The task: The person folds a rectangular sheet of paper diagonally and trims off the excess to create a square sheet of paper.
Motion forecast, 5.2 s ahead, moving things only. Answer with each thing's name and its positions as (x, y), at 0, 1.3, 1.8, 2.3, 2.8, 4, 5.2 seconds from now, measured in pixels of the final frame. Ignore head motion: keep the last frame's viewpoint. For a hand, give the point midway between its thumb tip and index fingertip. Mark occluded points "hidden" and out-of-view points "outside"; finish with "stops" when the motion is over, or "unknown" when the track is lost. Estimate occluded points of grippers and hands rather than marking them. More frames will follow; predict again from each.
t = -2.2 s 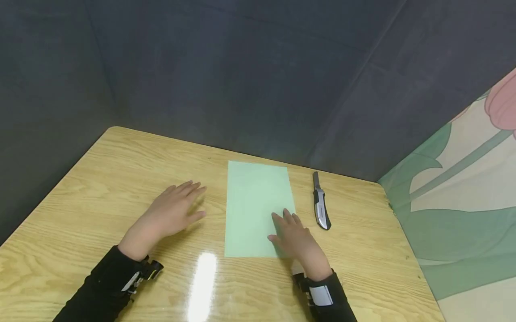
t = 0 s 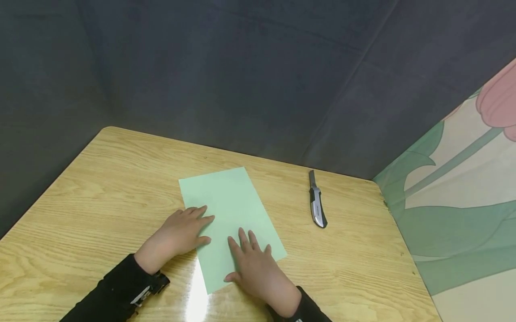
light green sheet of paper: (227, 224) (227, 218) (229, 210) (218, 207) (214, 218) (213, 225) (231, 248)
right hand: (233, 258) (247, 246) (255, 235) (245, 229) (246, 228) (241, 241) (242, 242)

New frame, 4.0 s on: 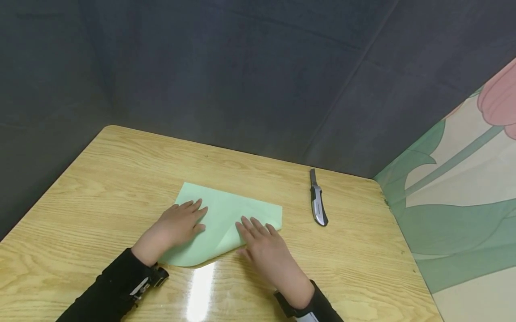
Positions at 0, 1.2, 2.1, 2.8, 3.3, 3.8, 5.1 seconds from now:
light green sheet of paper: (214, 224) (233, 246) (234, 249) (231, 247) (217, 224) stops
left hand: (212, 218) (234, 247) (237, 248) (238, 250) (223, 226) (224, 225) (224, 232)

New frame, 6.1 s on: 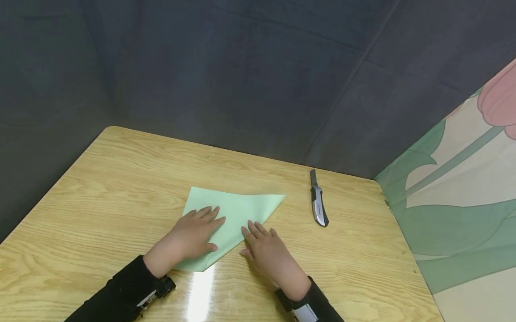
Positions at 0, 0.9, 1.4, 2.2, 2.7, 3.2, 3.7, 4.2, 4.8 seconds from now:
light green sheet of paper: (218, 224) (215, 224) (220, 217) (235, 207) (240, 206) (239, 207) (224, 214) stops
left hand: (227, 233) (239, 261) (236, 261) (231, 255) (232, 254) (240, 253) (241, 259) unknown
right hand: (247, 240) (246, 243) (250, 241) (264, 229) (267, 228) (264, 229) (254, 237) (241, 246) (240, 247)

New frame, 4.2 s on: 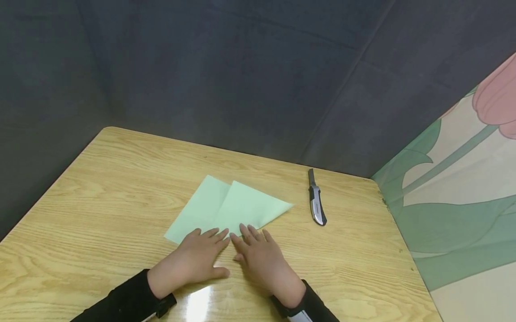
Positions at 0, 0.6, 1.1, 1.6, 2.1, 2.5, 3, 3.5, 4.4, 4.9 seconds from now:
right hand: (240, 245) (238, 247) (255, 236) (268, 229) (281, 223) (287, 221) (288, 221) (269, 229) unknown

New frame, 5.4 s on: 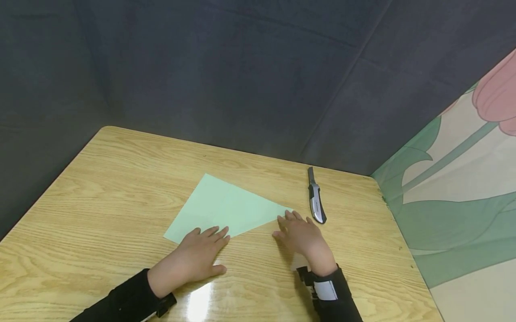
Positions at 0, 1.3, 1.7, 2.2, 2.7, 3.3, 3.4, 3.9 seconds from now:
light green sheet of paper: (220, 210) (220, 208) (223, 197) (227, 201) (227, 202) hidden hidden hidden
right hand: (282, 225) (277, 224) (267, 237) (248, 260) (247, 243) (254, 203) (252, 197) unknown

